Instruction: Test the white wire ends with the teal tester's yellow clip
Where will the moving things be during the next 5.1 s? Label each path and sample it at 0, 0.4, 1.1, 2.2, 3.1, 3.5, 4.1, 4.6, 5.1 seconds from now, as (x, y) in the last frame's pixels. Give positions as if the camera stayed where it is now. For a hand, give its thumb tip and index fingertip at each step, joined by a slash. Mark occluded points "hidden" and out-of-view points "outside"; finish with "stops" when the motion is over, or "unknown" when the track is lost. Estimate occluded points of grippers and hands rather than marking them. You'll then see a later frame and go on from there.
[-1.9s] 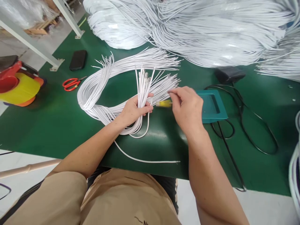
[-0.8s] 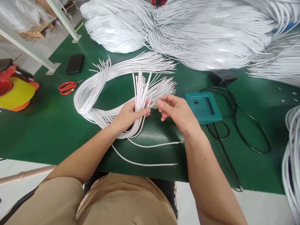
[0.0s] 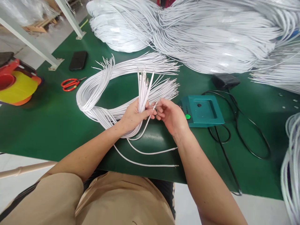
left hand: (158, 110)/(149, 108) (157, 111)/(150, 108) (157, 110)/(159, 100) (153, 113)/(155, 104) (154, 110)/(154, 105) (157, 109)/(152, 106) (158, 111)/(151, 109) stops
right hand: (157, 100)/(161, 109) (158, 97)/(157, 108) (158, 103)/(156, 109) (182, 100)/(183, 91) (144, 131)/(148, 140) (155, 101)/(159, 107) (160, 97)/(160, 102) (156, 101)/(159, 107) (156, 96)/(162, 111)

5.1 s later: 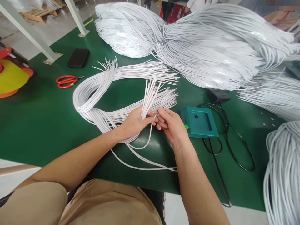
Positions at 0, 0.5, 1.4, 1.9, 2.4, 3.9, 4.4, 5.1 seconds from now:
left hand: (156, 118)/(153, 117) (157, 121)/(156, 123) (157, 120)/(151, 118) (157, 119)/(148, 116) (156, 119)/(150, 113) (153, 121)/(156, 110) (153, 121)/(155, 113) (154, 116)/(152, 109)
right hand: (159, 105)/(163, 120) (157, 110)/(153, 111) (156, 113)/(152, 112) (156, 114)/(156, 115) (154, 113)/(154, 116) (171, 115)/(167, 117) (181, 109)/(184, 101) (134, 141)/(137, 144)

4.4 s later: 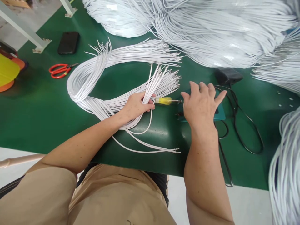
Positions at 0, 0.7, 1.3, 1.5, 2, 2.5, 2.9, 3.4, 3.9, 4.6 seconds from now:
bundle of white wires: (148, 94) (140, 92) (145, 94) (146, 93) (144, 94) stops
left hand: (154, 107)/(156, 98) (153, 100)/(151, 94) (157, 101)/(155, 100) (156, 101)/(153, 99) (156, 105)/(149, 104) (157, 103)/(148, 101) (158, 105)/(146, 102) (158, 103)/(147, 101) (157, 102)/(151, 97) (155, 104)/(153, 95)
right hand: (184, 92)/(188, 83) (134, 128)/(137, 131) (152, 93)/(158, 101) (152, 93)/(156, 102) (157, 88)/(163, 94) (161, 85)/(156, 95) (154, 92)/(155, 97) (157, 94)/(162, 102) (157, 92)/(157, 95) (154, 94)/(156, 100)

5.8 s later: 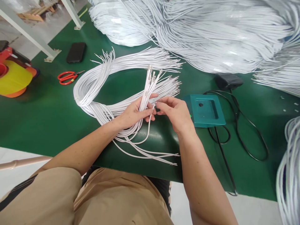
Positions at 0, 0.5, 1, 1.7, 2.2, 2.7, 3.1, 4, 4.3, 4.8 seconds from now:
bundle of white wires: (145, 100) (144, 100) (146, 102) (143, 100) (140, 99) (136, 100) (137, 102) (139, 103) (140, 103) (147, 100)
left hand: (156, 111)/(157, 96) (155, 110)/(156, 101) (156, 112)/(158, 97) (154, 109)/(157, 98) (151, 109)/(155, 99) (146, 112)/(154, 100) (147, 115)/(155, 100) (149, 117)/(158, 99) (150, 117)/(159, 102) (155, 110)/(157, 103)
right hand: (156, 104)/(156, 105) (156, 106)/(156, 107) (157, 101)/(156, 105) (160, 98)/(160, 101) (156, 98)/(155, 101) (208, 93)/(206, 95) (126, 151)/(134, 153) (157, 112)/(155, 115) (152, 109)/(151, 112) (169, 103)/(168, 104)

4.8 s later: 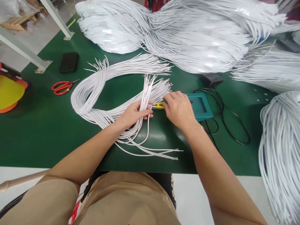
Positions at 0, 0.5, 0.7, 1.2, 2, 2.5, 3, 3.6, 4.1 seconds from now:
bundle of white wires: (144, 102) (145, 101) (145, 101) (145, 101) (145, 102) (146, 105) (148, 108) (147, 108) (143, 101)
left hand: (153, 111)/(154, 104) (154, 109)/(152, 102) (153, 109)/(152, 102) (153, 110)/(152, 104) (154, 111)/(153, 107) (154, 112)/(152, 113) (154, 119)/(153, 118) (153, 118)/(152, 113) (151, 107)/(150, 105)
right hand: (164, 103)/(163, 104) (167, 106)/(163, 103) (166, 104)/(163, 104) (175, 99)/(176, 90) (139, 141)/(140, 146) (154, 113)/(154, 115) (154, 107)/(155, 113) (151, 102)/(153, 103) (147, 101)/(150, 103)

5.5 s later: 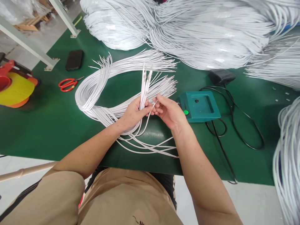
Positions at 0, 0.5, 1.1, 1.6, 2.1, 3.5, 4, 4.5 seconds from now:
left hand: (155, 107)/(147, 106) (153, 106)/(148, 101) (155, 107)/(155, 97) (154, 109)/(156, 100) (155, 110)/(155, 102) (158, 109)/(150, 106) (157, 109)/(149, 107) (157, 111)/(148, 108)
right hand: (157, 91)/(155, 101) (154, 95)/(154, 99) (168, 102)/(166, 101) (169, 102)/(166, 104) (179, 98)/(181, 88) (156, 100)/(157, 102) (157, 100)/(160, 105) (158, 95)/(158, 107)

